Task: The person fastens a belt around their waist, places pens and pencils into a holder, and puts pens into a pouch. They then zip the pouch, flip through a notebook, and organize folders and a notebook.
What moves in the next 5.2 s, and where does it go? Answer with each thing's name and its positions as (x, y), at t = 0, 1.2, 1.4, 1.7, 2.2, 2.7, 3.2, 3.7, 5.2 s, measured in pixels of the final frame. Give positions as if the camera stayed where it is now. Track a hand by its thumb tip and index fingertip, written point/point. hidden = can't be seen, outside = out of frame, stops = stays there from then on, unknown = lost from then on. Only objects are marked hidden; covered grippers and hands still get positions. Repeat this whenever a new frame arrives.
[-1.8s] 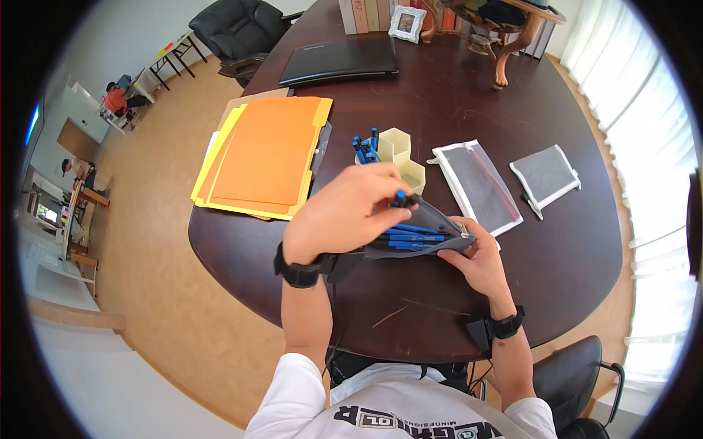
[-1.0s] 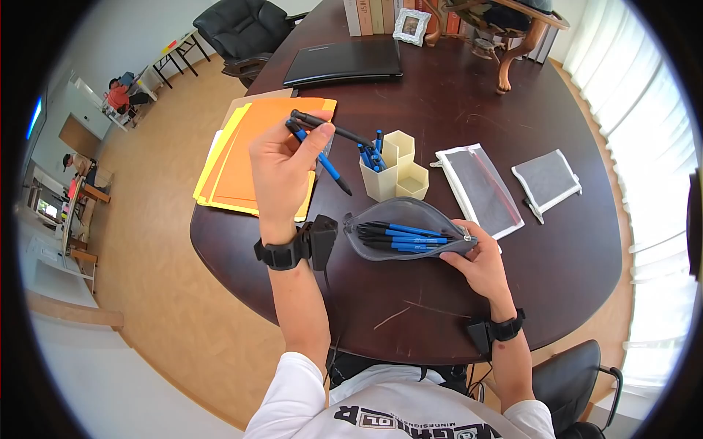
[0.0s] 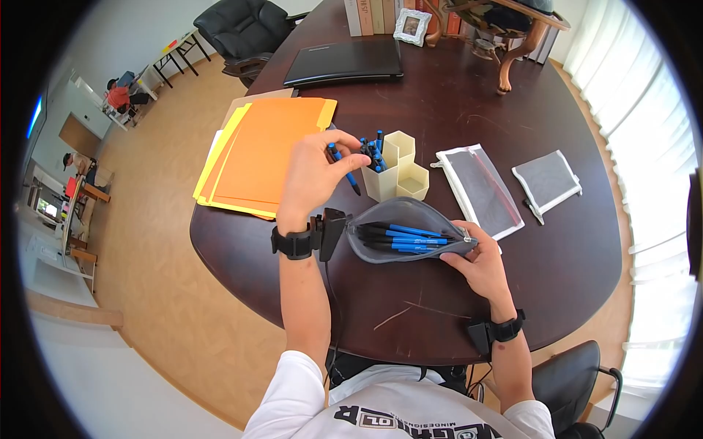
gray mesh zipper pouch: (409, 233) (408, 232) (407, 232) (407, 233) (408, 230) (411, 226) (410, 224) (411, 226) (429, 247)
bunch of blue and black pens: (345, 167) (344, 166) (342, 165) (297, 145) (341, 136) (371, 146) hidden hidden hidden
left hand: (362, 160)/(357, 147) (353, 172)/(360, 150) (350, 171)/(354, 150) (307, 130)/(304, 125) (342, 128)/(334, 124) (369, 135)/(369, 125) (369, 148)/(371, 131) (364, 153)/(378, 141) (427, 237)/(430, 227)

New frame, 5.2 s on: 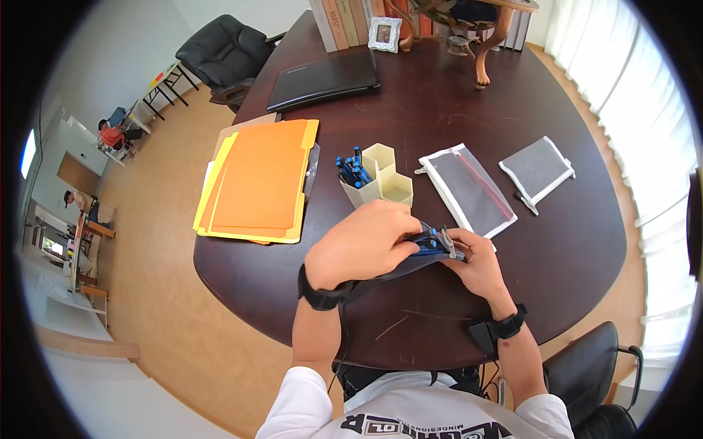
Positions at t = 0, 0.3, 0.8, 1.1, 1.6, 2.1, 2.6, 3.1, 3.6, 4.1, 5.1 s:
gray mesh zipper pouch: (420, 254) (396, 249) stops
bunch of blue and black pens: (424, 241) (360, 197) (286, 159) (295, 156) (335, 166) (304, 176) (333, 177) (294, 162) (334, 163) (341, 166) hidden
left hand: (409, 246)/(412, 236) (365, 205)/(365, 188) (276, 144)/(278, 138) (289, 142)/(286, 130) (343, 165)/(338, 160) (319, 170)/(314, 158) (338, 192)/(334, 176) (300, 154)/(289, 148) (335, 164)/(325, 149) (342, 159)/(327, 147) (342, 169)/(357, 158)

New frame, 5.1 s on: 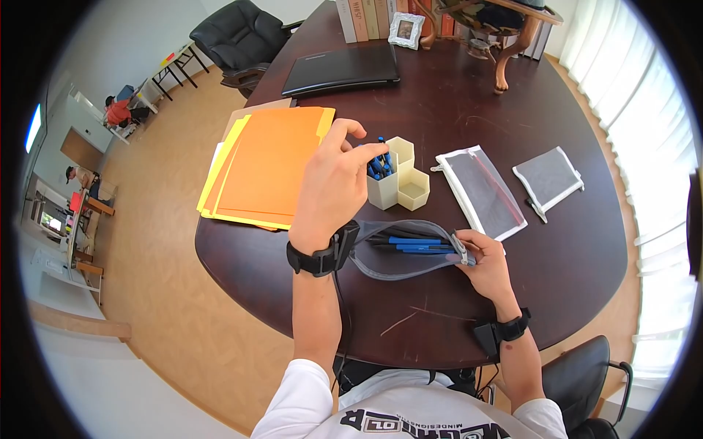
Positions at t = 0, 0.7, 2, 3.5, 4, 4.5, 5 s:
gray mesh zipper pouch: (409, 250) (448, 246) (408, 238) stops
bunch of blue and black pens: hidden hidden (318, 141) (337, 143) (324, 144) (351, 150) (367, 165)
left hand: (365, 158)/(381, 148) (434, 240)/(435, 234) (314, 133)/(310, 124) (356, 151)/(342, 143) (336, 133)/(310, 120) (358, 145)/(329, 129) (361, 152)/(350, 149)

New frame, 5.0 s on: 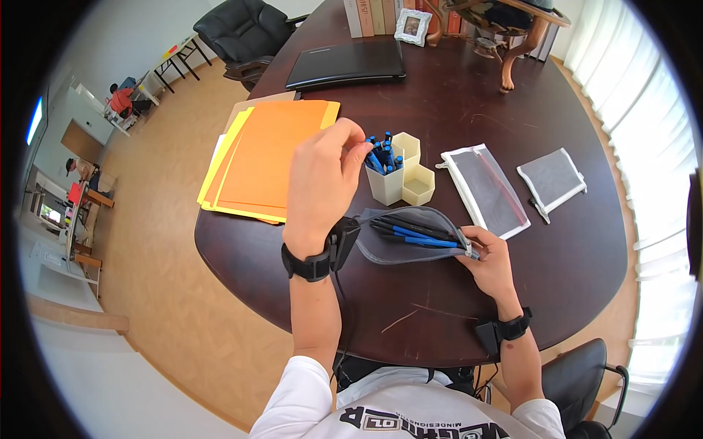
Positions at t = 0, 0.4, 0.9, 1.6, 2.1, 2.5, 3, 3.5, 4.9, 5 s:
gray mesh zipper pouch: (412, 236) (412, 236) (411, 236) (411, 236) (430, 245) (445, 239) (443, 240) (435, 243) (410, 240) (410, 239)
bunch of blue and black pens: hidden hidden hidden hidden hidden hidden (442, 244) (445, 223) (328, 132) (338, 136)
left hand: (369, 146)/(358, 143) (373, 159)/(361, 160) (375, 169)/(362, 168) (373, 165)/(361, 161) (431, 216)/(428, 208) (432, 243)/(433, 230) (429, 247)/(432, 235) (438, 236)/(436, 219) (339, 123)/(331, 115) (346, 128)/(340, 121)

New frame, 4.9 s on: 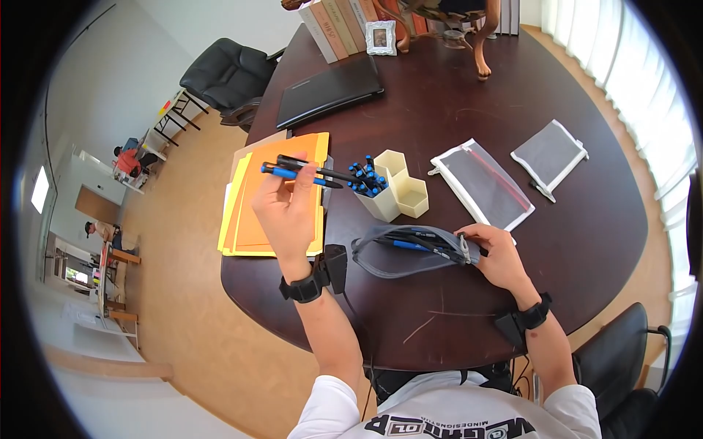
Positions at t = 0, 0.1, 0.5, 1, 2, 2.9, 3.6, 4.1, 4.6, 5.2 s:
bunch of blue and black pens: (305, 173) (316, 174) (277, 180) (305, 231) (266, 184) (371, 158) (315, 156) (357, 164) (381, 179) (387, 178)
left hand: (312, 164)/(305, 157) (321, 165)/(316, 160) (282, 168)/(287, 160) (388, 190)/(341, 175) (259, 162)/(270, 161) (381, 152)/(367, 148) (340, 161)/(333, 148) (369, 168)/(362, 163) (395, 181)/(387, 178) (396, 192)/(389, 181)

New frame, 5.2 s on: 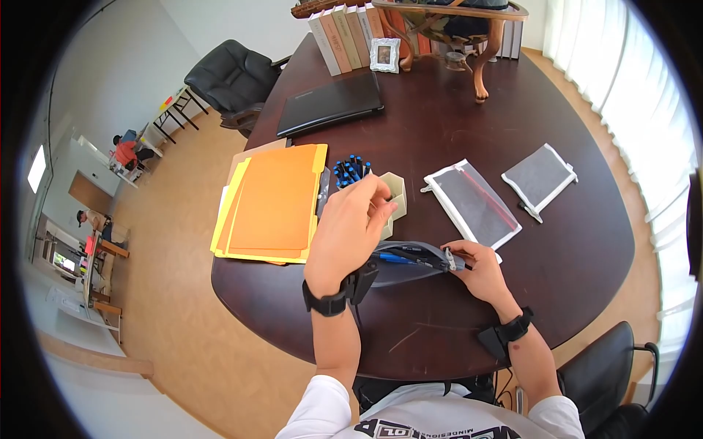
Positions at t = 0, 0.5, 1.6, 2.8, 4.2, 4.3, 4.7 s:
gray mesh zipper pouch: (409, 262) (444, 256) (395, 252) (597, 229) (571, 234) stops
cream hexagonal pen holder: (393, 201) (393, 201) (393, 201) (381, 192) (391, 167) stops
orange file folder: (272, 201) (272, 201) (272, 201) (272, 201) (270, 217) (268, 220) (269, 238)
left hand: (390, 206)/(384, 195) (426, 257)/(428, 251) (365, 259)/(350, 237) (388, 223)/(378, 219) (257, 248)/(220, 246) (254, 253)/(220, 251) (236, 277)/(234, 286)
right hand: (448, 268)/(445, 248) (448, 263)/(446, 249) (450, 264)/(443, 251) (606, 257)/(608, 252) (435, 287)/(432, 280) stops

